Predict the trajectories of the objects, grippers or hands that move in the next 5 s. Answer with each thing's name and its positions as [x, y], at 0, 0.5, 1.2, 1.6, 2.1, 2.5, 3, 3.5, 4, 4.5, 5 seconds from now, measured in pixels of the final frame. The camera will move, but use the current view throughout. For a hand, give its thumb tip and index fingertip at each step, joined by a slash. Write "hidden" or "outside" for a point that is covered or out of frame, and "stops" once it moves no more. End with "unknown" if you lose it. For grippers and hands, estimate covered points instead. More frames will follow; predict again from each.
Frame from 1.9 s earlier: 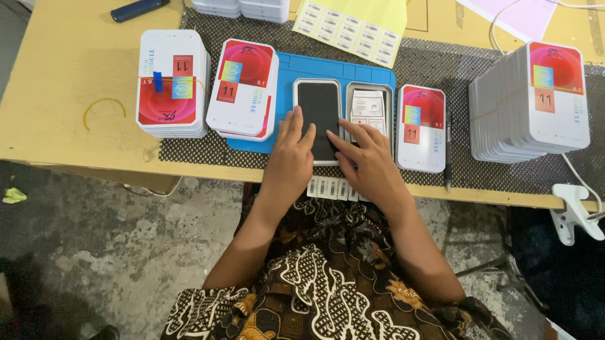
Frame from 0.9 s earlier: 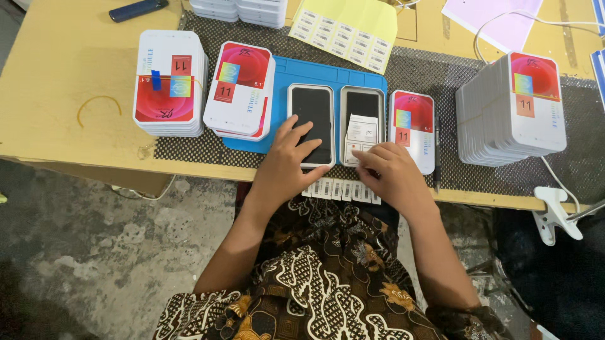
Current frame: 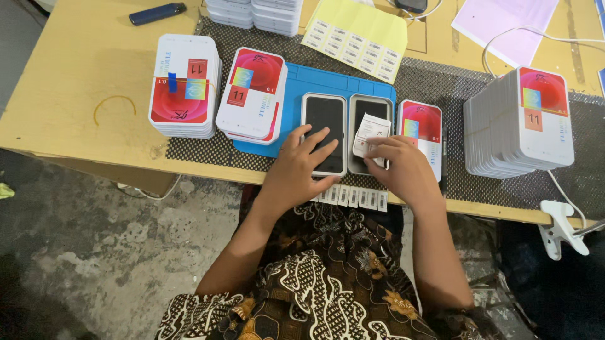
white paper leaflet: [372, 135] [325, 130] [328, 137] [326, 138] hidden hidden hidden hidden hidden hidden hidden
red and white tin lid: [370, 132] [370, 132] [377, 125] [421, 108] [336, 120] [323, 125] [321, 130] [327, 133] stops
left hand: [339, 183]/[337, 149] [340, 185]/[336, 151] [338, 178]/[332, 143] [331, 176]/[330, 141] [314, 170]/[319, 129] [310, 182]/[327, 144] [316, 185]/[330, 144] [317, 182]/[333, 150] [325, 183]/[334, 152] [327, 160]/[334, 128] [331, 182]/[321, 145]
right hand: [366, 168]/[367, 165] [332, 169]/[328, 166] [370, 168]/[367, 157] [457, 147]/[456, 123] [361, 170]/[368, 152] [339, 175]/[341, 157] [340, 173]/[340, 159] [341, 181]/[341, 169] [344, 185]/[341, 165] [343, 193]/[342, 133] [341, 186]/[344, 146]

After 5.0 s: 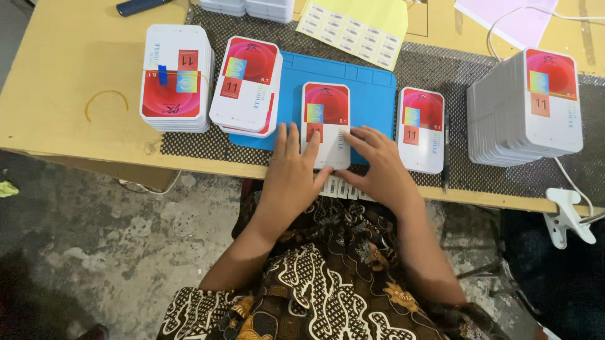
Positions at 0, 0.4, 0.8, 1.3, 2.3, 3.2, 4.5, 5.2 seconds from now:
red and white tin lid: [326, 126] [377, 116] [421, 129] stops
red and white tin lid: [245, 83] [245, 83] [245, 83] [245, 83] [244, 100] [350, 121] [347, 123] [348, 113]
left hand: [330, 174]/[318, 137] [365, 168]/[367, 138] [396, 171]/[412, 150] [396, 168]/[419, 153] [250, 153]/[261, 129] [346, 158]/[365, 159] [364, 170]/[363, 139] [368, 157]/[362, 127]
right hand: [340, 178]/[342, 137] [384, 172]/[395, 140] [426, 181]/[434, 156] [432, 178]/[440, 152] [388, 193]/[383, 193] [363, 178]/[379, 143] [367, 185]/[381, 136] [357, 185]/[377, 140]

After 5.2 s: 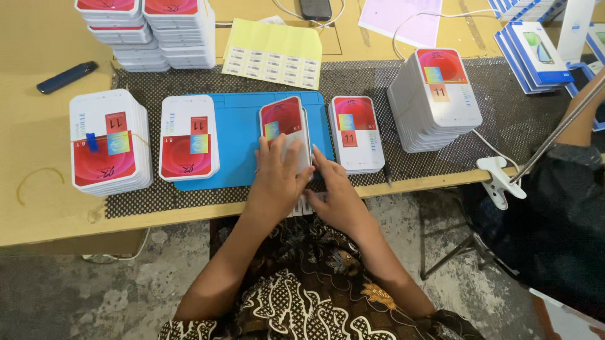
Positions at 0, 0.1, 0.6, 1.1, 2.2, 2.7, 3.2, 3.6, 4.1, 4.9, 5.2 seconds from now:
red and white tin lid: [285, 136] [282, 137] [238, 139] [237, 143] [248, 147] stops
left hand: [312, 172]/[299, 146] [309, 170]/[294, 143] [220, 175]/[211, 144] [228, 185]/[231, 144] [295, 187]/[292, 171] [294, 188]/[289, 164] stops
right hand: [310, 200]/[316, 154] [308, 201]/[314, 155] [304, 204]/[307, 162] [305, 168]/[302, 141] [310, 117]/[304, 116] [307, 115]/[302, 117] [306, 118]/[302, 119] [308, 114]/[304, 114] stops

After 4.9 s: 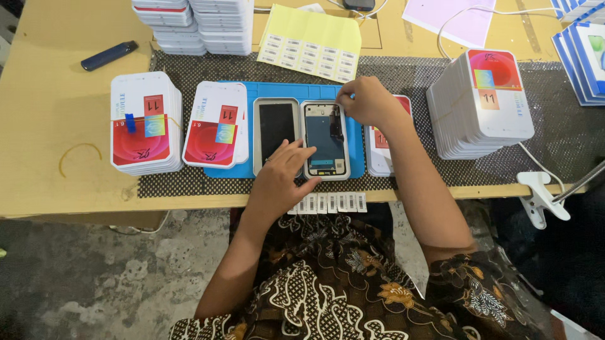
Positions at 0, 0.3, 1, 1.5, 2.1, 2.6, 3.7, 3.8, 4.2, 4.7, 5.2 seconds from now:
phone display module with blue backing: [325, 140] [325, 139] [325, 137] [342, 119] [319, 129] [323, 143] [327, 152] stops
left hand: [321, 183]/[318, 155] [321, 183]/[317, 154] [320, 183]/[315, 145] [323, 184]/[294, 132] [306, 153]/[314, 145] [321, 169]/[316, 136] [317, 176]/[315, 140] [314, 173]/[314, 139] [313, 177]/[314, 143] [327, 178]/[316, 138] [320, 174]/[317, 146]
right hand: [343, 105]/[339, 107] [344, 107]/[338, 109] [334, 92]/[346, 104] [369, 94]/[360, 87] [335, 172]/[353, 137] [339, 174]/[344, 163] [336, 181]/[346, 169] [336, 182]/[345, 170] [337, 182]/[347, 170] [332, 184]/[342, 174] [330, 186]/[339, 173]

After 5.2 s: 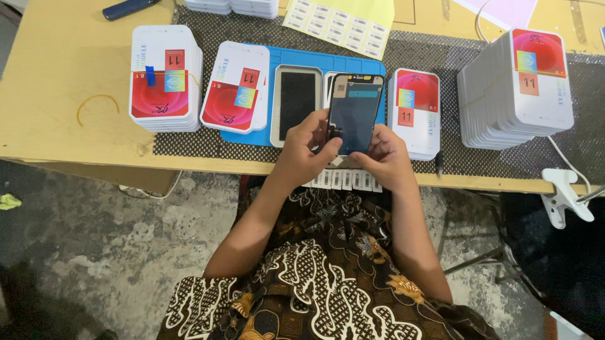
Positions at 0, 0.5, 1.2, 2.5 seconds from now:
phone display module with blue backing: [354, 119] [378, 151] [380, 166] [386, 161]
left hand: [342, 144]/[341, 115] [358, 183]/[363, 148] [366, 205]/[362, 160] [364, 191]/[366, 159]
right hand: [349, 160]/[359, 148] [390, 211]/[394, 164] [389, 244]/[379, 197] [372, 236]/[372, 197]

